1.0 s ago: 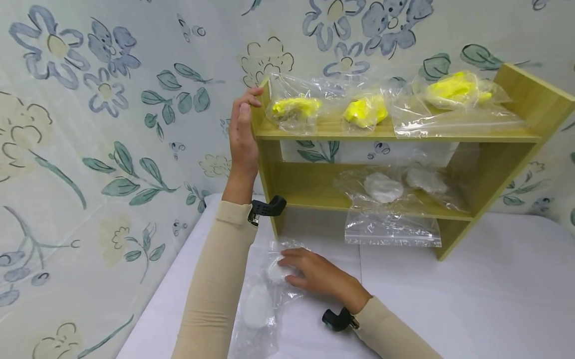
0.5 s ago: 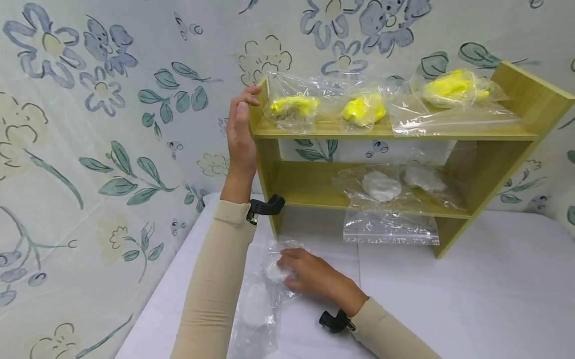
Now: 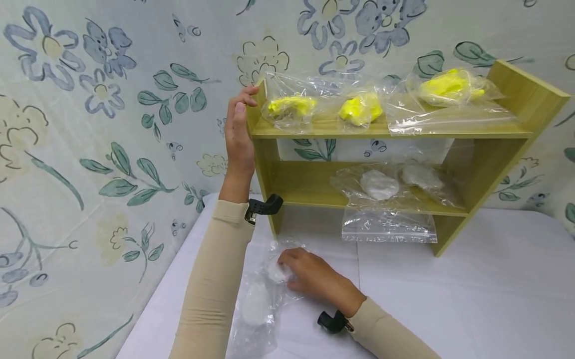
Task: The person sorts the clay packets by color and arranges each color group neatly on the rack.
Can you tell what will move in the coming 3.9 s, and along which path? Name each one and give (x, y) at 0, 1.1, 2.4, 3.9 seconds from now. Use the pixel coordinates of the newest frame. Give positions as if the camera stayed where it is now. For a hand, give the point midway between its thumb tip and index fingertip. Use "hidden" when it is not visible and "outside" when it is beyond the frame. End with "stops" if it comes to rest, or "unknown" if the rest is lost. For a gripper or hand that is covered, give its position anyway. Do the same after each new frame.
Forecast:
white clay packet in clear bag: (279, 271) (293, 272) (289, 265) (306, 199)
right hand: (289, 275) (298, 275) (297, 263) (317, 201)

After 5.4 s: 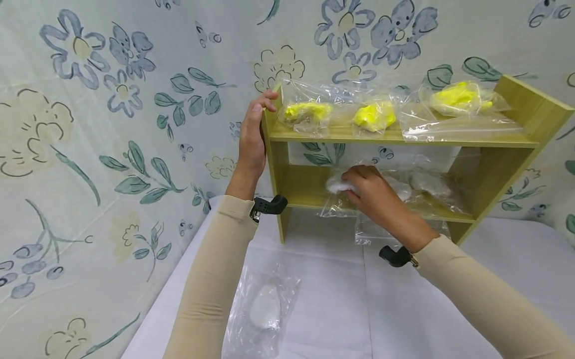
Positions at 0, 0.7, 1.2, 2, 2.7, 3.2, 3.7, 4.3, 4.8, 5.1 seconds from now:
right hand: (350, 186) (353, 189) (353, 190) (350, 190) (338, 195) (328, 219) (313, 247) (288, 278) (268, 306) (264, 319)

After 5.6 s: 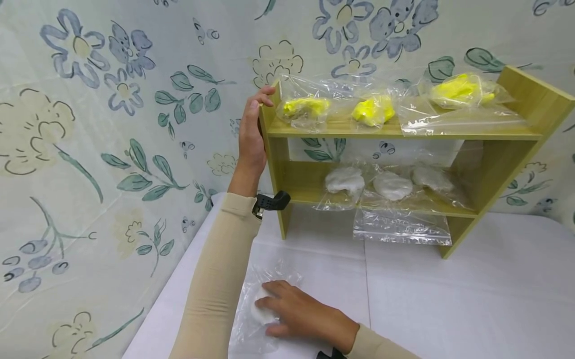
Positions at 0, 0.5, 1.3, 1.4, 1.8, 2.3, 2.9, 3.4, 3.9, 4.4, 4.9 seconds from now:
white clay packet in clear bag: (262, 308) (264, 308) (266, 309) (266, 309) (266, 308) (265, 306) (269, 304) (281, 293) (304, 276) (324, 263) (342, 232)
right hand: (267, 319) (269, 318) (269, 319) (269, 318) (268, 316) (273, 313) (277, 308) (291, 295) (316, 281) (337, 275) (357, 245)

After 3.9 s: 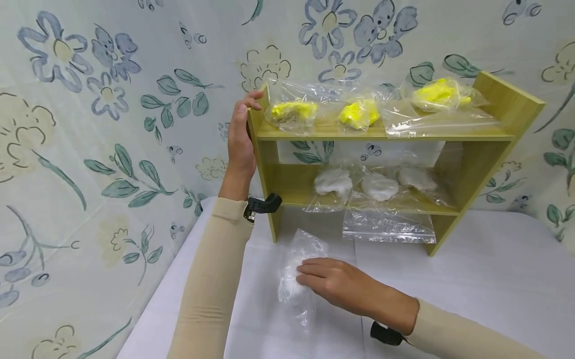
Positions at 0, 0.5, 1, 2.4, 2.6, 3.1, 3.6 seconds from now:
white clay packet in clear bag: (295, 277) (313, 263) (329, 231) (291, 177) (289, 178) stops
right hand: (306, 282) (327, 275) (345, 245) (307, 169) (304, 170) (300, 174) (297, 180)

